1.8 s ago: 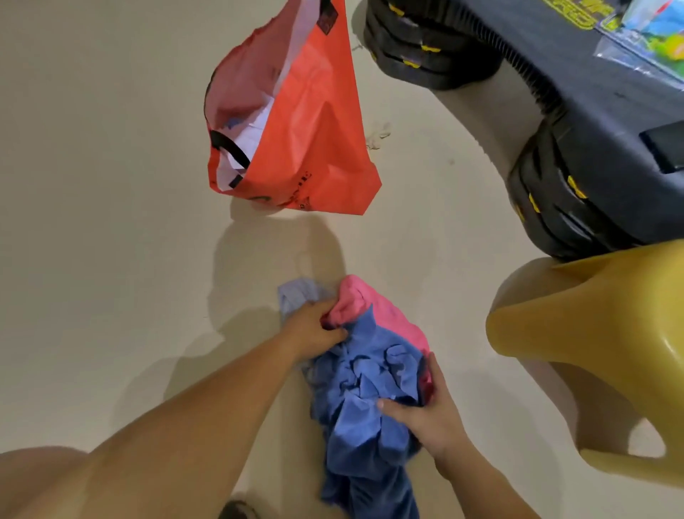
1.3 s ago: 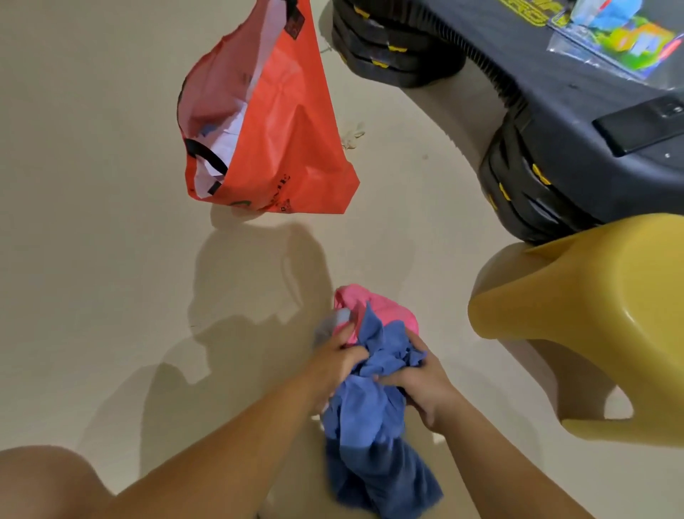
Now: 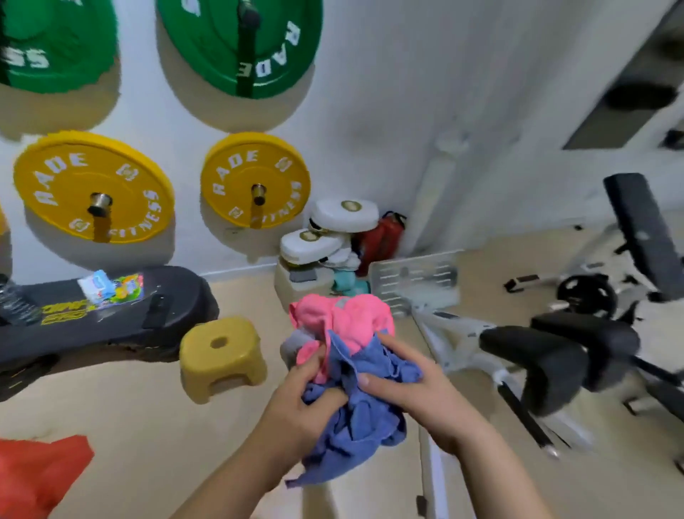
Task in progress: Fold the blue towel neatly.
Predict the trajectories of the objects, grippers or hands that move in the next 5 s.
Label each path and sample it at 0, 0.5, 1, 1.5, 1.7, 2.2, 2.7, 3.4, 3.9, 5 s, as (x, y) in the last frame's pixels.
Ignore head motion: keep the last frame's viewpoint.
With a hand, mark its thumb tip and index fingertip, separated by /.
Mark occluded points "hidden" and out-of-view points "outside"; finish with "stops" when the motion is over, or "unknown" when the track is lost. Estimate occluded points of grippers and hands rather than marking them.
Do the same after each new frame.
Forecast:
blue towel: (358, 412) outside outside outside outside (636, 342) (643, 329) (644, 328) outside (619, 329)
pink towel: (344, 319) outside outside outside outside (621, 303) (632, 293) (623, 297) (623, 297) (571, 311)
pink towel: hidden hidden hidden hidden hidden (600, 317) hidden hidden hidden (621, 344)
gray towel: (295, 347) outside outside outside (638, 295) (565, 328) stops
left hand: (337, 391)/(351, 357) outside outside outside outside/(677, 297) (640, 335)/(601, 325) (652, 332)/(619, 309) (630, 335)/(607, 323) (674, 323)/(667, 304) (594, 320)/(597, 324)
right hand: (358, 387)/(364, 339) outside outside outside outside/(673, 290) (626, 328)/(625, 331) (636, 315)/(629, 309) (650, 311)/(662, 315) (679, 299)/(680, 306) (593, 337)/(575, 327)

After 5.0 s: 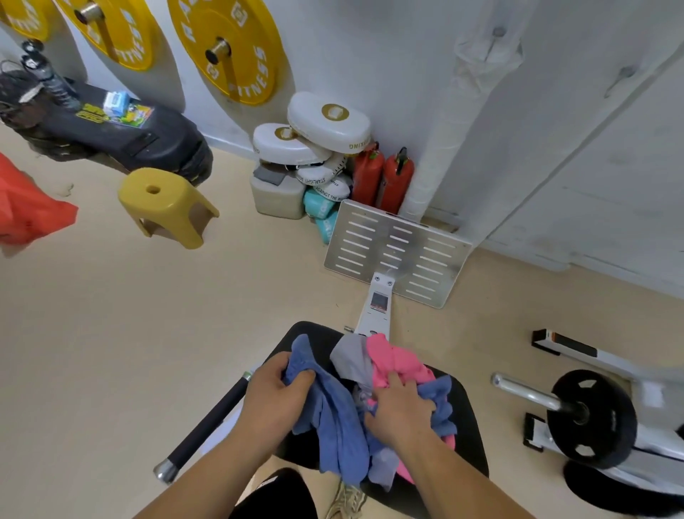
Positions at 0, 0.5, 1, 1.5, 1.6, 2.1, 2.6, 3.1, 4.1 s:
blue towel: (329, 412) (268, 474) outside outside outside outside outside outside outside
pink towel: (393, 362) (388, 373) (352, 472) stops
blue towel: (436, 405) (357, 463) outside stops
left hand: (303, 369)/(305, 377) (266, 398)/(253, 408) (203, 479)/(207, 475) (139, 479)/(117, 448) (148, 492)/(122, 475) outside outside outside outside
right hand: (370, 411)/(381, 385) (370, 420)/(360, 395) (234, 461)/(256, 462) (315, 450)/(322, 477) (300, 501)/(308, 500) outside outside outside outside

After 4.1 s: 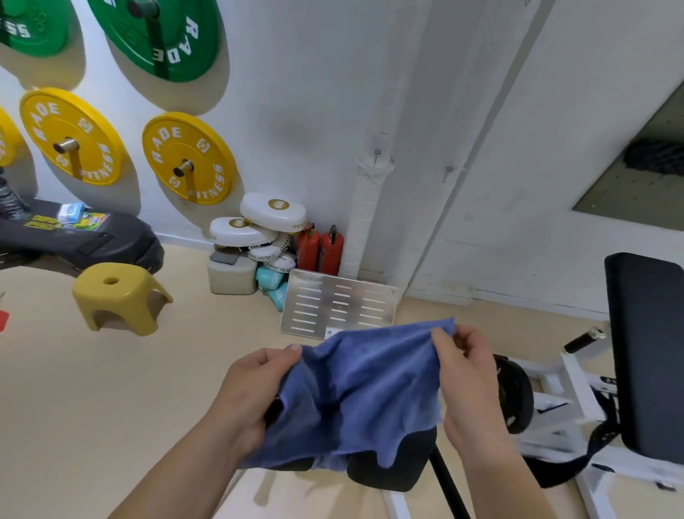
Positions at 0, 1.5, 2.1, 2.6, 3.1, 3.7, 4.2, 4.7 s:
blue towel: (358, 391) (324, 442) (324, 428) (316, 406) (374, 351) (391, 401) (485, 455) (502, 431)
left hand: (302, 349)/(300, 367) (341, 389)/(348, 365) (317, 366)/(350, 371) (253, 318)/(275, 306) (264, 295)/(278, 301) (346, 343)/(354, 353) (479, 396)/(499, 389) (489, 403)/(513, 410)
right hand: (438, 329)/(440, 326) (351, 396)/(322, 374) (331, 414)/(325, 395) (386, 425)/(400, 420) (478, 316)/(466, 324) (454, 363)/(454, 365) (487, 399)/(484, 395) (510, 400)/(513, 367)

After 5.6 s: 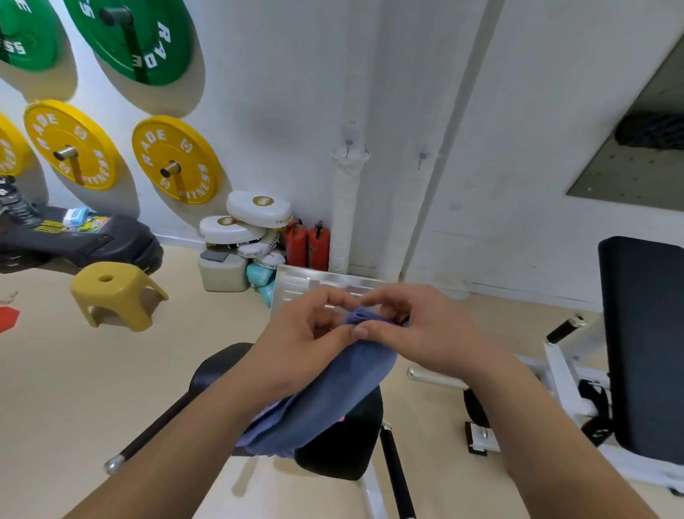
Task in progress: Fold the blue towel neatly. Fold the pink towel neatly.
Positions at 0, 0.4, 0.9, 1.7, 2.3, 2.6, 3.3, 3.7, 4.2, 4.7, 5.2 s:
blue towel: (331, 391) (393, 401) (395, 394) (373, 442) (260, 376) (203, 362) (218, 356) (220, 361) (225, 359) stops
blue towel: (311, 369) (311, 369) (311, 369) (311, 369) (311, 369) (311, 369) (311, 369) (311, 369) (312, 360) (324, 365) (329, 345)
left hand: (357, 326)/(361, 310) (358, 429)/(349, 417) (329, 377)/(325, 380) (373, 406)/(386, 387) (257, 369)/(260, 357) (191, 361)/(203, 357) (205, 380)/(224, 356) (201, 402)/(224, 368) (239, 361)/(246, 357) (308, 368)/(307, 355) (311, 352)/(308, 353)
right hand: (355, 326)/(355, 307) (436, 293)/(437, 308) (474, 337)/(469, 352) (364, 378)/(365, 382) (297, 338)/(287, 340) (246, 338)/(246, 354) (244, 368)/(263, 343) (234, 386)/(245, 354) (270, 369)/(276, 357) (337, 387)/(340, 373) (339, 365)/(331, 345)

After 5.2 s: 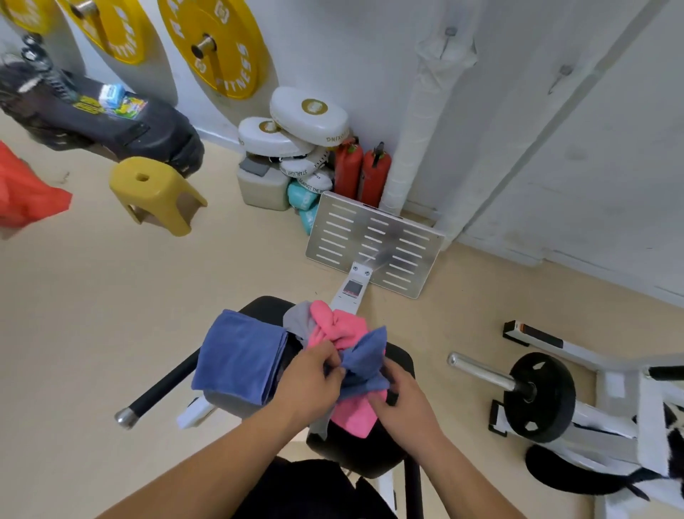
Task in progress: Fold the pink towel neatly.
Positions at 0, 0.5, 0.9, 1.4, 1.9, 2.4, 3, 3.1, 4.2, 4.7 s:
pink towel: (337, 326) (345, 322) (347, 321) (388, 342) (436, 387) (471, 387) (530, 432) (533, 436) (442, 374) (291, 328)
blue towel: (363, 364) (343, 423) (338, 405) (328, 370) (343, 366) (312, 393) stops
left hand: (338, 369)/(335, 374) (315, 401)/(308, 407) (314, 366)/(308, 373) (324, 292)/(321, 296) (339, 394)/(333, 375) (433, 409)/(456, 374) (531, 442)/(507, 416) (503, 461)/(476, 442) (385, 380)/(353, 381) (251, 262)/(261, 272)
right hand: (373, 392)/(367, 361) (360, 345)/(360, 314) (355, 335)/(355, 345) (406, 332)/(399, 335) (485, 338)/(461, 348) (553, 320)/(516, 328) outside outside (626, 301)/(623, 313) (294, 235)/(287, 235)

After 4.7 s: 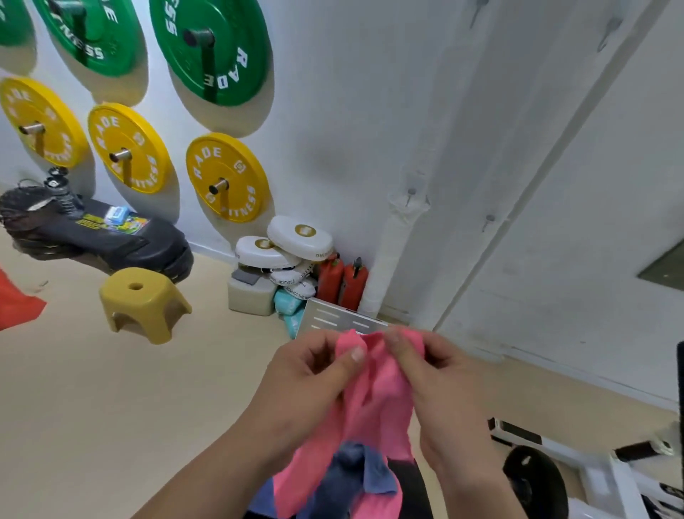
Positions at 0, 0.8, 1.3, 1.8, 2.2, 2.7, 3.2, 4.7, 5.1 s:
pink towel: (363, 401) (230, 441) (192, 439) (218, 442) (274, 394) (278, 404) (310, 386) (269, 435) (272, 462)
left hand: (359, 350)/(365, 356) (258, 368)/(274, 358) (245, 369)/(247, 378) (228, 310)/(235, 318) (232, 325)/(241, 330) (215, 308)/(225, 309) (224, 313)/(238, 309) (273, 389)/(297, 395) (276, 452)/(285, 417)
right hand: (386, 333)/(383, 333) (270, 359)/(249, 365) (275, 396)/(276, 346) (274, 451)/(284, 435) (364, 426)/(377, 388) (362, 409)/(389, 413) (433, 373)/(424, 376) (267, 411)/(279, 362) (318, 369)/(309, 383)

